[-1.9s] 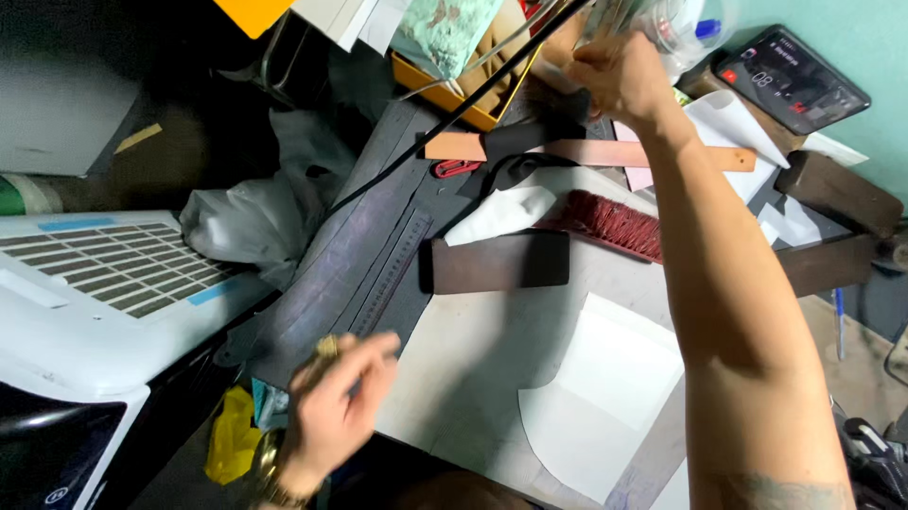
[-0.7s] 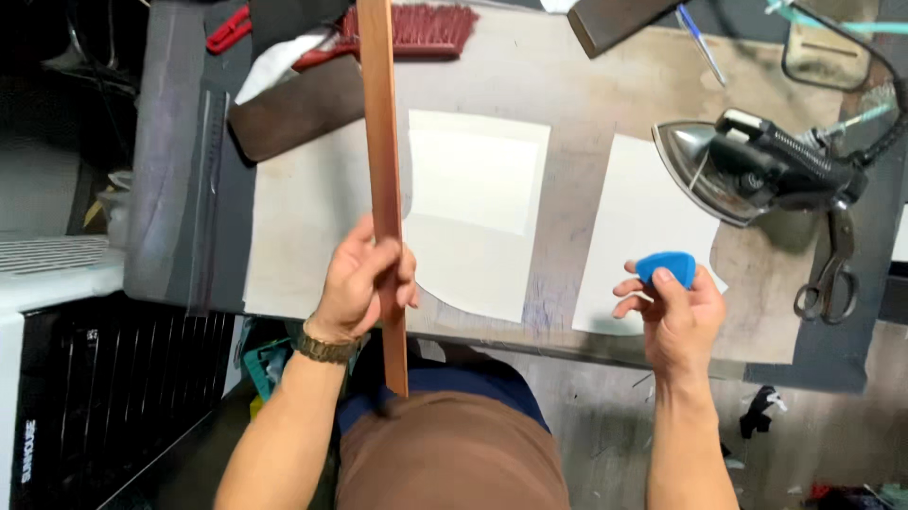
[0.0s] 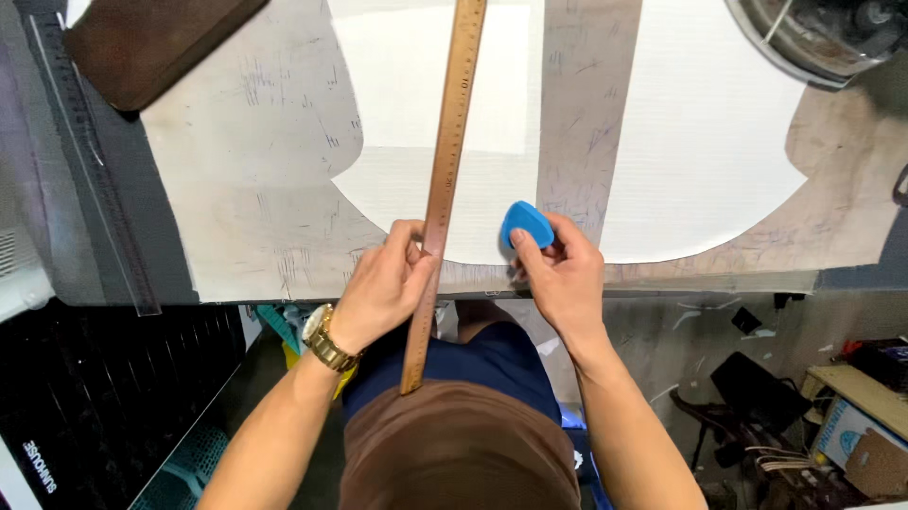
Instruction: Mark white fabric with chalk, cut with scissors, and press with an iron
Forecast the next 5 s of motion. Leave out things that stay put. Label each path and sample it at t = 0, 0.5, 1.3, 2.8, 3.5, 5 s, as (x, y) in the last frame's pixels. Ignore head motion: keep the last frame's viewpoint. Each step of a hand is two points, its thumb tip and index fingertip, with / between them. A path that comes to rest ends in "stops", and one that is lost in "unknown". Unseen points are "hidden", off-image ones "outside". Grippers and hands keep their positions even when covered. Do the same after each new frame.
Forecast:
wooden ruler: (454, 125) (452, 149) (451, 155) (450, 167) stops
blue tailor's chalk: (526, 227) (486, 172) (466, 207) (492, 216) (492, 210) (453, 241)
right hand: (519, 236)/(524, 228) (483, 181)/(502, 160) (461, 214)/(473, 194) (491, 222)/(509, 205) (491, 218)/(510, 199) (445, 249)/(459, 230)

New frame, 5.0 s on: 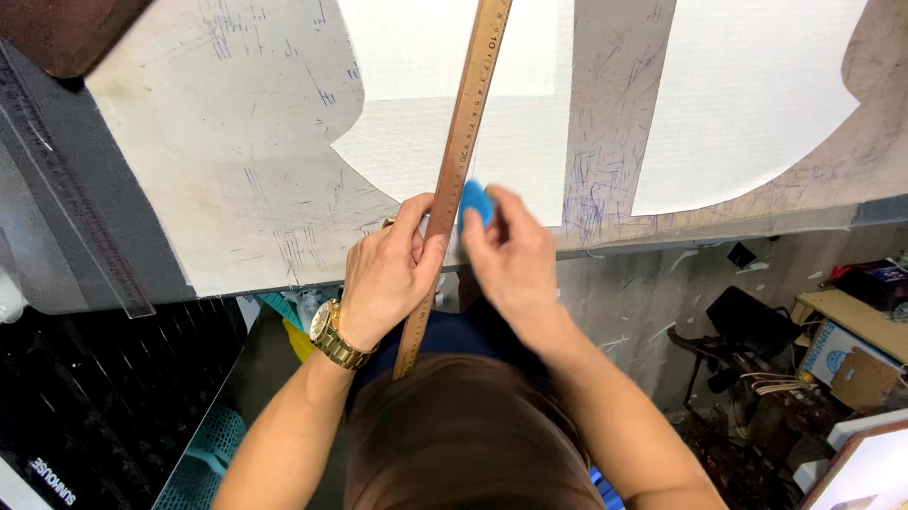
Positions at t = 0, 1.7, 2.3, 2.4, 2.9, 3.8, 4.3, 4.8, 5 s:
wooden ruler: (467, 113) (263, 89) stops
steam iron: hidden outside outside (856, 83) outside (802, 154) stops
large tailor's scissors: hidden outside outside outside outside outside outside (680, 379) (495, 372)
dark rectangular weight: (71, 28) (164, 0) outside outside outside (397, 168) (122, 121) stops
left hand: (437, 242)/(436, 202) (254, 33)/outside outside outside outside (446, 193)/(406, 166) (355, 115)/(327, 60) (383, 115)/(390, 65) (410, 132)/(410, 70)
right hand: (468, 215)/(482, 191) outside outside (897, 19)/(881, 41) outside unknown

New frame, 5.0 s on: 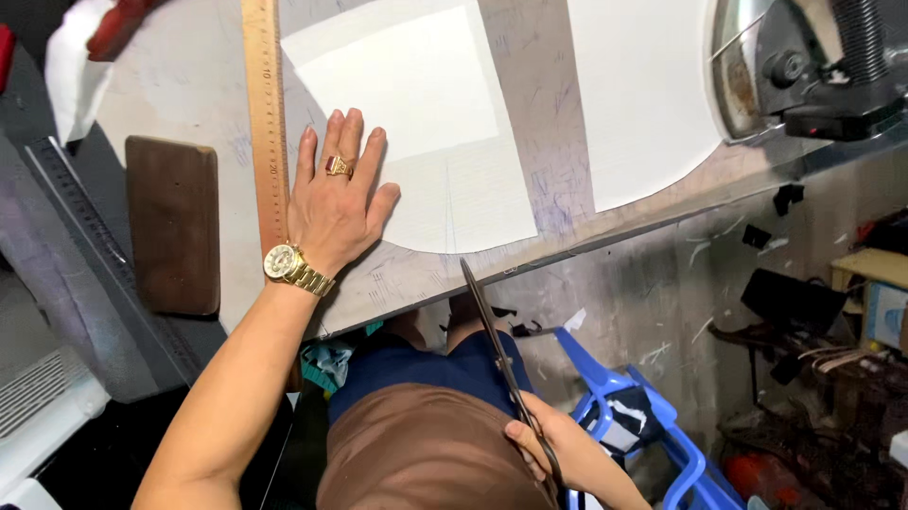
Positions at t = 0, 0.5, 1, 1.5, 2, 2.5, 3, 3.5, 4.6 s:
steam iron: (797, 68) (797, 68) (797, 68) (797, 68) (797, 68) (797, 68) (797, 68) (797, 68) (845, 19)
large tailor's scissors: (504, 361) (468, 316) (462, 312) (463, 313) (460, 290) (459, 286) (456, 269) (459, 269) (343, 170)
left hand: (389, 178)/(378, 132) (398, 182)/(383, 129) (396, 181)/(381, 128) (396, 180)/(381, 129) (396, 179)/(381, 128) (396, 178)/(382, 127) (395, 176)/(382, 126) (398, 175)/(383, 124) (358, 170)/(335, 143)
right hand: (511, 419)/(512, 424) (464, 387)/(458, 372) (455, 381)/(452, 370) (452, 380)/(452, 377) (450, 360)/(448, 354) (446, 353)/(450, 352) (443, 343)/(445, 341) (458, 347)/(452, 339) outside

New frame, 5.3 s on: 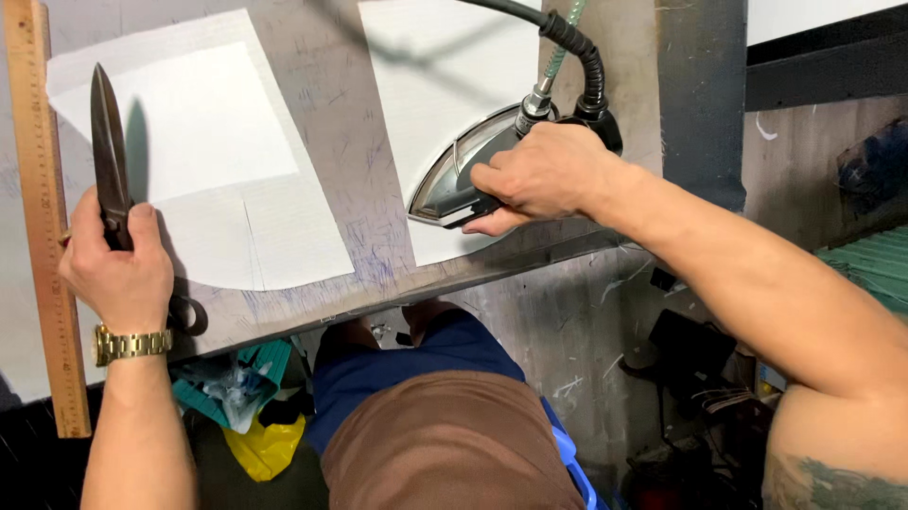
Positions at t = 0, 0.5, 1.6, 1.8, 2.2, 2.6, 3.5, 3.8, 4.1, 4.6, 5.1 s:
steam iron: (504, 170) (527, 219) (516, 234) stops
large tailor's scissors: (118, 220) (118, 220) (290, 418) (270, 399) (265, 370) (266, 368) (265, 363) (260, 343) (260, 341) (260, 327) (265, 323)
left hand: (137, 211)/(114, 190) (141, 211)/(116, 190) (156, 221)/(158, 178) (163, 220)/(167, 175) (169, 220)/(169, 174) (168, 220)/(170, 175) (165, 217)/(170, 172) stops
right hand: (474, 238)/(509, 183) (503, 301)/(538, 241) (269, 481)/(282, 464) (232, 456)/(249, 442) (219, 428)/(249, 419) (217, 428)/(251, 419) (219, 426)/(243, 416) (209, 400)/(240, 394) (209, 396)/(238, 394) (203, 388)/(241, 380) (217, 379)/(237, 380)

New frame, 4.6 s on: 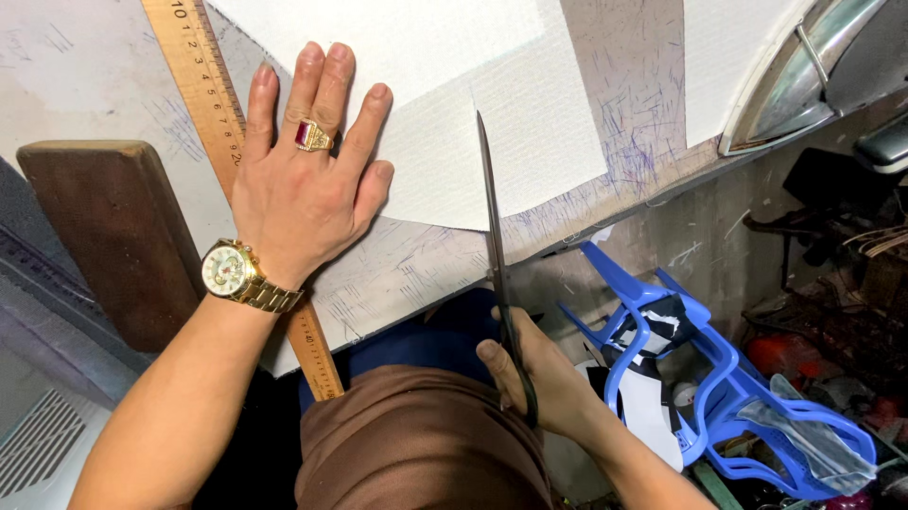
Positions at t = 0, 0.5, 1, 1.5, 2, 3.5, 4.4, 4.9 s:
steam iron: (829, 78) (829, 78) (829, 78) (829, 78) (829, 78) outside (750, 42) (761, 49)
large tailor's scissors: (498, 266) (498, 261) (502, 271) (603, 308) (548, 242) outside outside (82, 58)
white fabric piece with patch: (437, 68) (437, 68) (437, 68) (440, 147) (406, 63) (403, 46) (403, 46) (421, 63)
left hand: (383, 150)/(388, 84) (384, 150)/(390, 83) (383, 151)/(389, 84) (497, 325)/(486, 293) (399, 161)/(411, 93) outside outside outside
right hand: (480, 346)/(485, 325) (478, 331)/(484, 326) (499, 355)/(491, 338) (587, 392)/(565, 359) (522, 332)/(538, 280) outside outside outside

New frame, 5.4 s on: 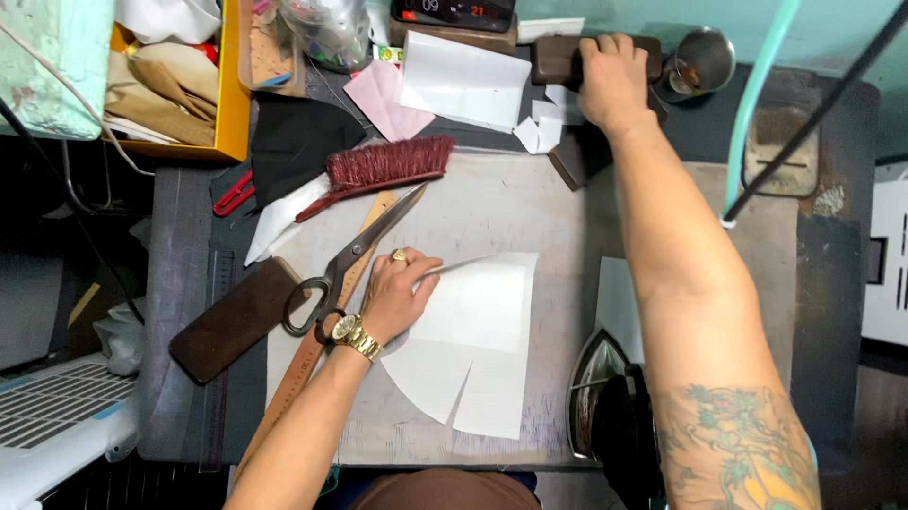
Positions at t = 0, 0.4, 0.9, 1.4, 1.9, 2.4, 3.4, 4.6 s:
dark rectangular weight: (238, 319) (238, 319) (238, 319) (238, 319) (238, 319) (254, 308) (252, 326) (331, 428)
dark rectangular weight: (596, 60) (586, 62) (453, 243) (497, 251) stops
dark rectangular weight: (585, 156) (585, 156) (585, 156) (601, 149) (534, 282) (484, 335) (491, 350) (491, 350)
white fabric piece with patch: (465, 340) (468, 342) (455, 344) (426, 298) (430, 287) (414, 283) stops
left hand: (433, 277)/(441, 264) (436, 278)/(443, 267) (409, 295)/(427, 293) (365, 263)/(369, 253) (370, 250)/(370, 240) (283, 340)/(265, 308) (375, 362)/(376, 343) (352, 433)/(323, 406)
right hand: (595, 85)/(589, 52) (607, 90)/(595, 36) (497, 246)/(476, 214) (624, 160)/(589, 112) (520, 303)/(558, 274) (450, 362)/(477, 343) (407, 388)/(416, 363) (414, 398)/(423, 378)

